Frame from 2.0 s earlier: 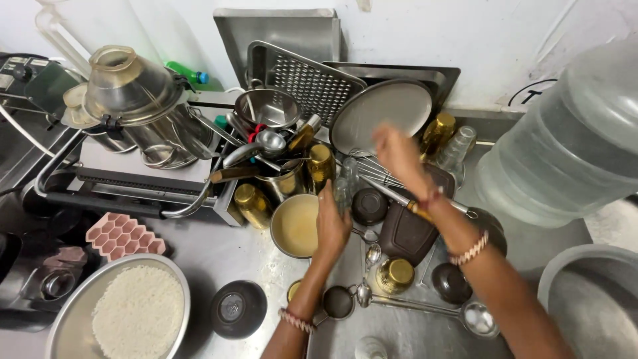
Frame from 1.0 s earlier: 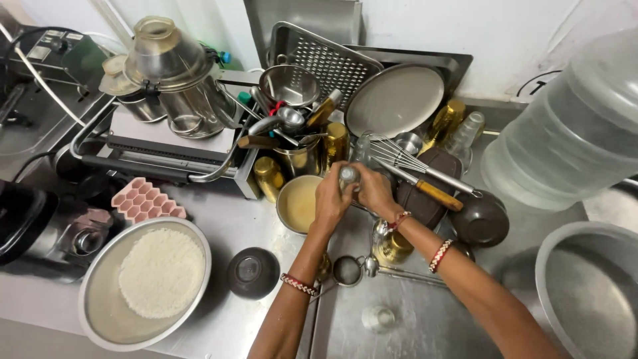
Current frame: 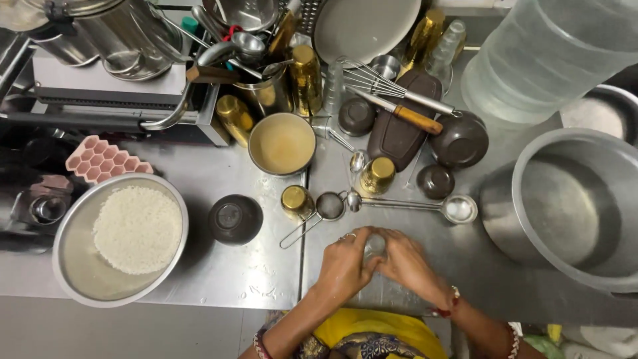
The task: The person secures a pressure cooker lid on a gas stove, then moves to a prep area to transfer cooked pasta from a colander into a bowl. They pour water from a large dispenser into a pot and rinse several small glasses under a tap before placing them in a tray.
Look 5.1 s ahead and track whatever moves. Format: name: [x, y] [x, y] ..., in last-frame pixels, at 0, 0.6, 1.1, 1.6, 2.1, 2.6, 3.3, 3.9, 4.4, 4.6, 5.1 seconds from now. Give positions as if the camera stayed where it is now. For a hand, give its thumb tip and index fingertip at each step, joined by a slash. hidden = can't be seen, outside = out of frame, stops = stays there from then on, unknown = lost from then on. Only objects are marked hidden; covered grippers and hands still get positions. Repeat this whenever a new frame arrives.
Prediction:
clear glass tumbler stack: [372, 234] [372, 234] [360, 267] [361, 239] [361, 239] [361, 239] [361, 239] [361, 239] [362, 230] [362, 225] [364, 214]
clear glass tumbler: [374, 246] [361, 278] [361, 264] hidden hidden hidden hidden hidden hidden hidden hidden
clear glass tumbler: hidden hidden [365, 194] [363, 252] [367, 235] hidden hidden hidden hidden hidden hidden
clear glass tumbler stack: [334, 88] [334, 88] [334, 88] [334, 88] [339, 42] [337, 4] [364, 41] [389, 26] [398, 185] [391, 191] [419, 215]
left hand: [378, 261]/[371, 231] [343, 260]/[342, 213] [369, 292]/[362, 238] [341, 266]/[347, 220] [346, 98]/[321, 74] [341, 83]/[314, 71] [353, 99]/[343, 80] [370, 127]/[352, 85] [380, 223]/[365, 185] [378, 225]/[363, 189] [383, 229]/[359, 192]
right hand: [379, 261]/[375, 228] [332, 150]/[327, 132] [367, 225]/[368, 186] [368, 277]/[357, 230] [350, 97]/[356, 53] [324, 65]/[332, 37] [347, 89]/[357, 65] [358, 123]/[383, 70] [368, 215]/[386, 173] [368, 217]/[383, 180] [402, 231]/[413, 208]

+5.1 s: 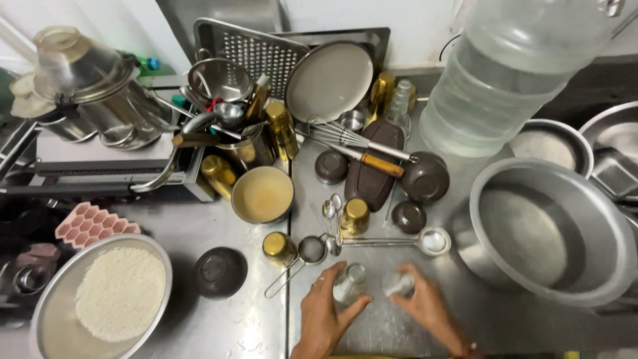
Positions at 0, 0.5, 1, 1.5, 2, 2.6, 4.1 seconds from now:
clear glass tumbler stack: [349, 284] [352, 255] hidden hidden hidden hidden [355, 276]
clear glass tumbler stack: [398, 285] [403, 256] hidden hidden hidden hidden [418, 282]
clear glass tumbler stack: [400, 103] [400, 103] [394, 114] [389, 128] [406, 99] [493, 196] hidden
left hand: [368, 299]/[340, 263] [383, 154]/[361, 115] [408, 111]/[389, 92] [392, 121]/[385, 102] [414, 92]/[409, 69] [500, 219]/[510, 173] [376, 291]/[353, 274]
right hand: [394, 294]/[400, 268] [404, 148]/[417, 128] [389, 134]/[390, 133] [396, 147]/[390, 136] [400, 115]/[403, 105] [440, 240]/[450, 225] [397, 294]/[406, 280]

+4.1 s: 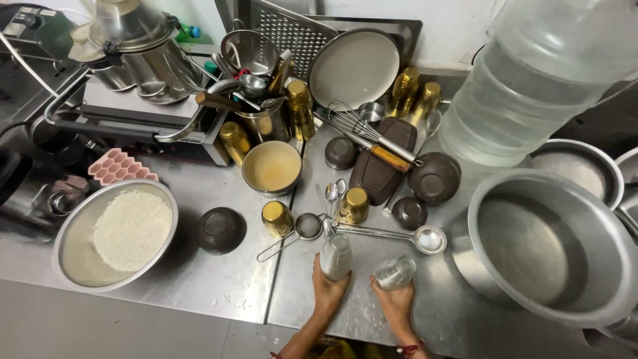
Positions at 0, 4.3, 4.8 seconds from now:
clear glass tumbler stack: [335, 257] outside hidden
clear glass tumbler stack: [395, 273] outside outside
left hand: [351, 272]/[332, 252] outside unknown
right hand: [372, 280]/[383, 268] outside outside

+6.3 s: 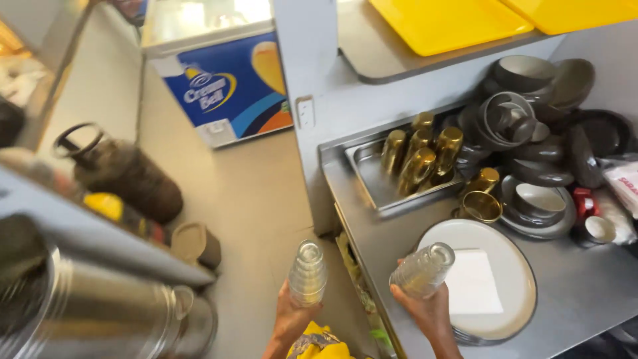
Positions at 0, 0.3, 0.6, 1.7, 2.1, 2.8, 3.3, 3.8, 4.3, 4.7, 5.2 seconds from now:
clear glass tumbler stack: [307, 274] [335, 246] [344, 211] [367, 202] [363, 221] [375, 231] [389, 240] [386, 212] [384, 201] [390, 217] [390, 217]
clear glass tumbler stack: [423, 270] [411, 248] [392, 233] [384, 215] [382, 221] [395, 253] [393, 204] [393, 204] [393, 204] [393, 204] hidden
clear glass tumbler: hidden hidden hidden hidden hidden hidden hidden [421, 189] [413, 266] [409, 284] hidden
left hand: [323, 301]/[312, 270] [342, 277]/[336, 237] [351, 248]/[346, 217] [368, 237]/[364, 217] [370, 247]/[359, 239] [381, 257]/[372, 230] [397, 271]/[393, 232] [393, 249]/[391, 219] [395, 237]/[391, 204] [412, 228]/[402, 214] [399, 264]/[404, 236]
right hand: [394, 285]/[406, 260] [385, 263]/[397, 242] [372, 248]/[387, 237] [363, 247]/[383, 220] [370, 246]/[380, 229] [386, 279]/[413, 265] [402, 219]/[407, 204] [409, 194]/[430, 179] [402, 268]/[421, 255] [398, 285]/[421, 271] [408, 256]/[418, 236]

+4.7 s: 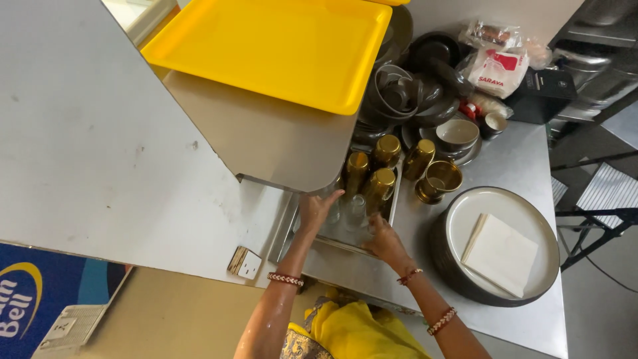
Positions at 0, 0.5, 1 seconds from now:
left hand: [343, 191]/[323, 182] [367, 241]/[353, 215] [384, 255]/[381, 228]
right hand: [362, 241]/[370, 216] [356, 216]/[352, 195] [374, 221]/[368, 199]

